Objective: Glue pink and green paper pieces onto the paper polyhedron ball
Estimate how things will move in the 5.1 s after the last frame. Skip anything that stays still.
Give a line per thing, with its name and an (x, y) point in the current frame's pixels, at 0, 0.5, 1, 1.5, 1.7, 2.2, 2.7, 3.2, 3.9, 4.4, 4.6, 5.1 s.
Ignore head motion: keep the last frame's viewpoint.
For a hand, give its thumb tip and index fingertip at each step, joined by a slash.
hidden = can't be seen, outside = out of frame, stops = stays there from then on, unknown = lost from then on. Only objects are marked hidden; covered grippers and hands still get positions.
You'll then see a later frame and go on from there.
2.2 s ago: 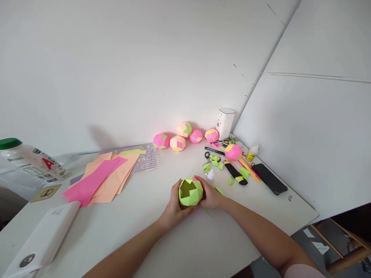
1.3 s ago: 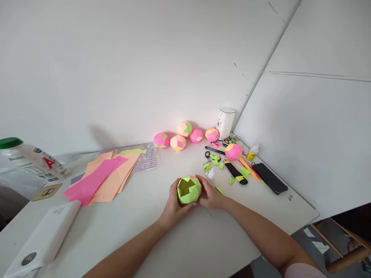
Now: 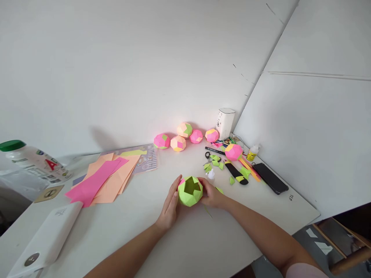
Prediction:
left hand: (177, 190)/(180, 177) (190, 206)/(183, 181) (184, 196)/(179, 176) (183, 194)/(178, 177) (181, 193)/(179, 178) (186, 195)/(178, 177) (187, 194)/(182, 179) (186, 192)/(181, 180) (186, 192)/(182, 179) (191, 197)/(183, 178) (191, 197)/(183, 179) (189, 194)/(184, 179)
right hand: (196, 201)/(193, 181) (196, 197)/(192, 179) (198, 196)/(195, 173) (199, 193)/(195, 173) (199, 193)/(195, 174) (197, 198)/(196, 173) (197, 197)/(197, 174) (196, 196)/(196, 174) (198, 192)/(195, 175) (198, 190)/(194, 174) (198, 188)/(193, 174) (198, 191)/(194, 175)

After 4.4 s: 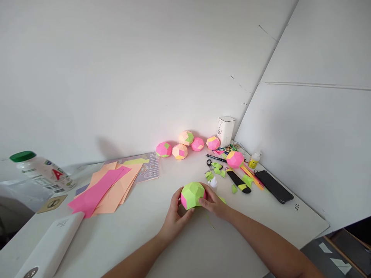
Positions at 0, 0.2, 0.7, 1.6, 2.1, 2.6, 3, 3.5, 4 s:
open green and pink paper polyhedron ball: (193, 195) (194, 196) (193, 195) (172, 198) (171, 192) (179, 208) (182, 196) (188, 196) (187, 197)
left hand: (192, 207)/(184, 187) (192, 207)/(185, 188) (190, 204)/(185, 188) (180, 197)/(182, 195) (181, 203)/(180, 212) (182, 199)/(181, 200) (182, 202)/(172, 184) (184, 204)/(179, 187) (184, 205)/(177, 184)
right hand: (200, 199)/(195, 183) (200, 197)/(195, 182) (200, 201)/(195, 183) (196, 213)/(192, 190) (195, 212)/(191, 194) (196, 211)/(192, 193) (194, 215)/(194, 185) (197, 203)/(193, 185) (198, 198)/(194, 186)

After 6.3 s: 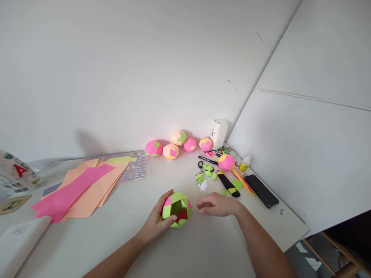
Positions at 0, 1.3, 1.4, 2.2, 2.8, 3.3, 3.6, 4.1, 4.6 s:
small folded green paper piece: hidden (208, 170) (208, 170) (207, 173) (222, 181) (197, 231) (197, 232) (196, 229) (196, 227)
left hand: (176, 212)/(173, 190) (184, 228)/(178, 188) (184, 227)/(179, 188) (183, 231)/(179, 190) (182, 228)/(179, 190) (188, 230)/(179, 193) (189, 229)/(179, 193) (190, 232)/(179, 195) (189, 231)/(180, 196)
right hand: (200, 213)/(198, 212) (212, 179)/(211, 172) (212, 180)/(210, 176) (207, 182)/(202, 177) (224, 177)/(218, 177) (181, 220)/(178, 221) (180, 219)/(183, 222) (181, 216)/(186, 221) (182, 211)/(186, 221)

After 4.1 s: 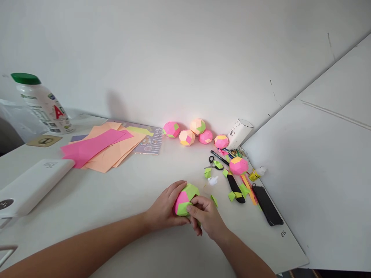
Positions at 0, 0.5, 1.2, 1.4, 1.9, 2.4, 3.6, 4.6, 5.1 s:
small folded green paper piece: (198, 222) (199, 221) (207, 217) (212, 214) (202, 234) (198, 247) (193, 234) (192, 231) (192, 231)
translucent white glue bottle: (212, 182) (212, 182) (212, 182) (212, 182) (212, 182) (212, 182) (225, 192) (211, 203) (211, 204)
left hand: (190, 221)/(189, 184) (189, 221)/(190, 186) (187, 210)/(187, 180) (187, 211)/(187, 180) (187, 255)/(196, 252) (194, 246)/(195, 252) (196, 236)/(191, 235) (195, 231)/(191, 235) (194, 232)/(190, 236)
right hand: (187, 204)/(190, 211) (190, 200)/(190, 210) (198, 197)/(195, 199) (204, 195)/(201, 197) (188, 208)/(185, 223) (196, 215)/(181, 230) (224, 200)/(221, 183) (211, 196)/(213, 194) (210, 195)/(213, 192)

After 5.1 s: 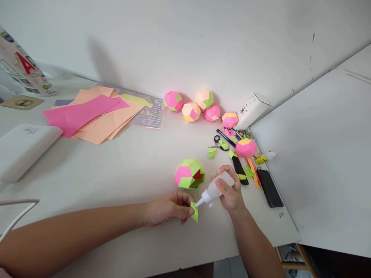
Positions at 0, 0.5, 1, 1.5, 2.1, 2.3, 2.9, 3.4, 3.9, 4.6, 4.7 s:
right hand: (216, 178)/(219, 175) (216, 178)/(219, 175) (216, 179)/(220, 176) (216, 180)/(220, 176) (215, 179)/(219, 175) (216, 179)/(219, 175) (215, 180)/(217, 176) (216, 185)/(218, 178) (217, 186)/(220, 180) (217, 188)/(219, 182) (216, 189)/(219, 183)

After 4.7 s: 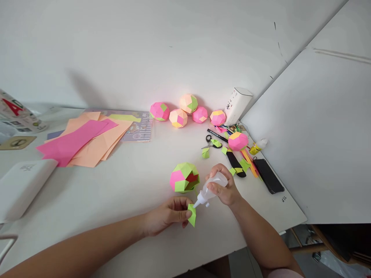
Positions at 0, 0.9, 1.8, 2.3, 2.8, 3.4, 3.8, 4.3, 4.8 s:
small folded green paper piece: (192, 215) (192, 216) (192, 215) (192, 215) (191, 206) (192, 219) stops
left hand: (194, 214)/(191, 216) (195, 215)/(191, 218) (195, 214)/(191, 216) (193, 222)/(190, 217) (192, 204)/(187, 211) (196, 222)/(193, 223) stops
right hand: (207, 185)/(211, 179) (206, 186)/(210, 180) (208, 187)/(211, 180) (218, 178)/(219, 173) (216, 182)/(217, 176) (209, 181)/(211, 175) (207, 183)/(210, 177) (207, 182)/(210, 177) (209, 185)/(211, 179)

